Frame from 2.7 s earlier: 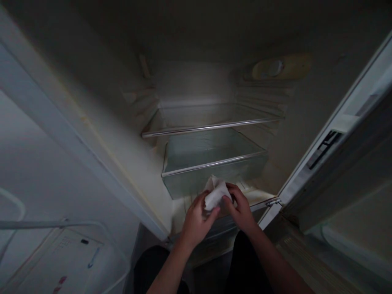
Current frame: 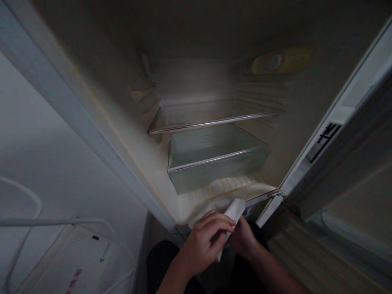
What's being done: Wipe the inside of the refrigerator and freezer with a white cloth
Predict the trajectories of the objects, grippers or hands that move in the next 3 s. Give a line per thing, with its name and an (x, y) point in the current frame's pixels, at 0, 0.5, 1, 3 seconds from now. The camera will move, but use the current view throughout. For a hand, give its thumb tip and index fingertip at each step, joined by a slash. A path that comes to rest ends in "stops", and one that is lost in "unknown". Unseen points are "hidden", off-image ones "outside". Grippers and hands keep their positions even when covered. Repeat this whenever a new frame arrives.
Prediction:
white cloth: (228, 216) (227, 209) (208, 180) (189, 190)
left hand: (227, 233)/(235, 236) (251, 267)/(252, 231) (172, 204)/(170, 195) (186, 231)/(196, 225)

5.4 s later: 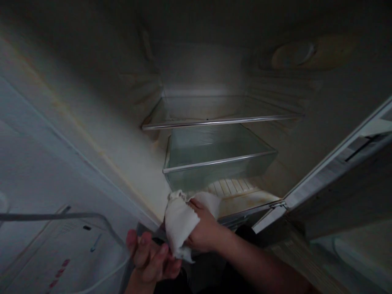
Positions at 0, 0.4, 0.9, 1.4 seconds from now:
white cloth: (185, 218) (241, 203) (237, 198) (195, 205)
left hand: (181, 251)/(181, 257) (180, 210)/(180, 215) (179, 208)/(184, 202) (196, 247)/(196, 228)
right hand: (180, 228)/(174, 210) (246, 192)/(246, 182) (239, 194)/(245, 188) (192, 216)/(192, 203)

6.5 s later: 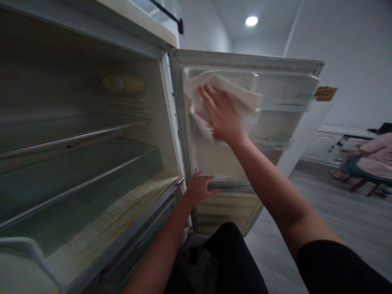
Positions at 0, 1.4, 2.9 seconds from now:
white cloth: (225, 105) (220, 134) (201, 113)
right hand: (193, 116)/(200, 108) (209, 132)/(221, 127) (182, 104)/(187, 92)

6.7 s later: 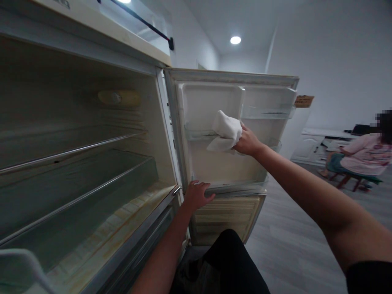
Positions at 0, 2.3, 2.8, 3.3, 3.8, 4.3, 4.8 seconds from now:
white cloth: (225, 132) hidden (268, 92) (257, 100) (244, 110) (288, 109) (278, 110)

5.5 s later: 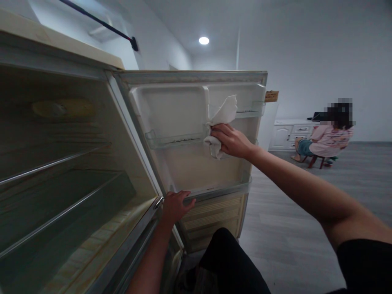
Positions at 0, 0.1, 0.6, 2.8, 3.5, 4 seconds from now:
white cloth: (220, 123) (221, 124) (222, 130) (238, 169) (186, 208) (182, 212)
left hand: (194, 199)/(191, 194) (194, 199)/(191, 194) (194, 199)/(191, 194) (188, 202)/(188, 197) (175, 199)/(176, 201) (177, 205)/(181, 203)
right hand: (216, 142)/(209, 137) (217, 142)/(208, 135) (220, 121)/(224, 121) (243, 158)/(234, 156) (187, 234)/(182, 234) (188, 212)/(187, 207)

